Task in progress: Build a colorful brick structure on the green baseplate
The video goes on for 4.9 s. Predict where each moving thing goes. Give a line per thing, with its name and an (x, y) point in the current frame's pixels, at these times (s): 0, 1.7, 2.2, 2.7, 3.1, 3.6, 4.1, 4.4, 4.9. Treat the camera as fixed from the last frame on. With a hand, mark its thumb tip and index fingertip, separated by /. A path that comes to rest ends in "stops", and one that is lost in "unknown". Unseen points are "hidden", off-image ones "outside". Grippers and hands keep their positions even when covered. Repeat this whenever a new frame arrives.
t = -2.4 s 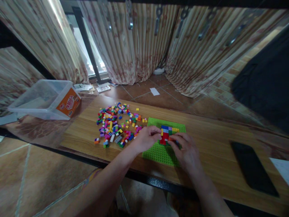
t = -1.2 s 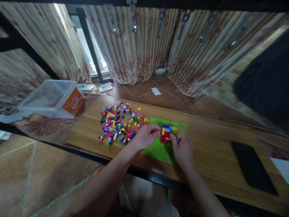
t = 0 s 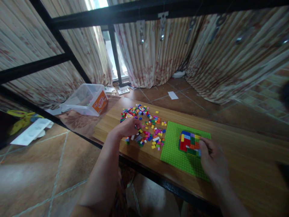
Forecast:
long gray brick: (138, 139) hidden (144, 129) (187, 145) (196, 150) (193, 150) stops
right hand: (202, 142)/(198, 140) (197, 143)/(198, 139) (209, 141)/(206, 138) (189, 156)/(189, 146) (196, 152)/(192, 147) (193, 153)/(192, 147) (197, 152)/(195, 148) (196, 151)/(194, 149) (195, 151)/(193, 149)

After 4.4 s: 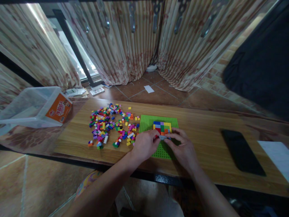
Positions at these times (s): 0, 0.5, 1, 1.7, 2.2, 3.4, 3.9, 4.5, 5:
left hand: (159, 139)/(160, 140) (159, 139)/(158, 141) (145, 128)/(147, 126) (118, 132)/(125, 132) (114, 126)/(119, 124) (130, 121)/(134, 120) (131, 121)/(132, 122) (158, 130)/(158, 134) (160, 132)/(159, 134)
right hand: (165, 138)/(165, 137) (165, 139)/(164, 137) (182, 129)/(180, 128) (175, 130)/(174, 130) (172, 131)/(172, 131) (171, 130)/(171, 131) (170, 130)/(170, 131) (164, 134)/(163, 132) (160, 138)/(158, 135)

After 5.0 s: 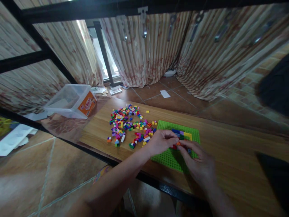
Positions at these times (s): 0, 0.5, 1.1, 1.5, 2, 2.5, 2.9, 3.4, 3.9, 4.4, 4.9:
small yellow brick: hidden hidden hidden hidden hidden hidden hidden (179, 140) (180, 141) (191, 140) (187, 144)
small yellow brick: hidden hidden hidden hidden hidden hidden hidden hidden hidden (179, 142) (173, 136)
left hand: (180, 140)/(179, 143) (140, 128)/(141, 129) (148, 145)/(152, 143) (141, 133)/(146, 132) (143, 149)/(143, 144) (144, 144)/(145, 144) (150, 141)/(150, 139) (181, 140)/(179, 139) (184, 142)/(183, 144) (183, 142)/(183, 143) (174, 137)/(177, 138)
right hand: (179, 147)/(177, 143) (181, 147)/(179, 144) (179, 147)/(177, 145) (179, 147)/(177, 145) (178, 146)/(176, 144) (182, 145)/(179, 143) (199, 139)/(198, 138) (182, 146)/(178, 141) (184, 145)/(179, 142) (192, 141)/(188, 137) (190, 145)/(185, 143)

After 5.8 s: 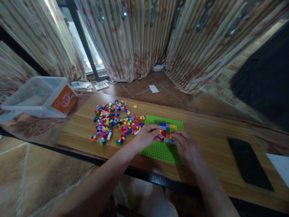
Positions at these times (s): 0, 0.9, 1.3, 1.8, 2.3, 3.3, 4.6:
small yellow brick: (160, 131) (160, 132) (160, 131) (162, 135) (167, 134) (165, 136) (164, 137)
left hand: (162, 132)/(163, 134) (162, 132)/(164, 133) (162, 132)/(164, 133) (165, 133)/(167, 134) (160, 130)/(163, 132) (163, 135)/(159, 133) (128, 133)/(133, 131)
right hand: (174, 138)/(168, 137) (174, 133)/(176, 132) (171, 134)/(176, 132) (171, 137)/(167, 131) (169, 135)/(167, 135) (168, 134)/(167, 135) (171, 133)/(170, 133)

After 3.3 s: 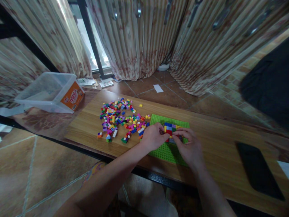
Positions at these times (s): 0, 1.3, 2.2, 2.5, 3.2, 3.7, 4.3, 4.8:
left hand: (168, 135)/(164, 134) (133, 131)/(138, 130) (119, 126)/(126, 124) (120, 126)/(125, 125) (168, 138)/(165, 137) (171, 139)/(166, 139) (165, 136)/(165, 138) (169, 138)/(164, 139)
right hand: (173, 135)/(172, 136) (177, 133)/(176, 134) (176, 135)/(174, 135) (176, 134)/(175, 135) (169, 142)/(168, 135) (169, 142)/(167, 138) (168, 141)/(168, 138) (170, 141)/(170, 137)

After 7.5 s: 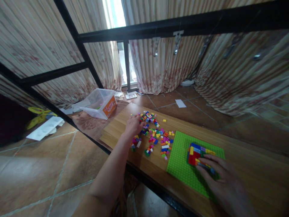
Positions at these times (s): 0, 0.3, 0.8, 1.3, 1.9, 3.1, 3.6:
orange brick: hidden hidden hidden (167, 134) (203, 158) (225, 167) (210, 164)
left hand: (144, 122)/(142, 118) (149, 132)/(150, 132) (154, 136)/(156, 133) (168, 139)/(169, 137) (207, 165)/(206, 159) (194, 152)/(194, 154) (193, 154)/(194, 156)
right hand: (200, 168)/(199, 163) (199, 168)/(198, 162) (199, 166)/(199, 162) (201, 163)/(200, 159) (204, 162)/(202, 156) (220, 167)/(219, 165) (209, 167)/(210, 166)

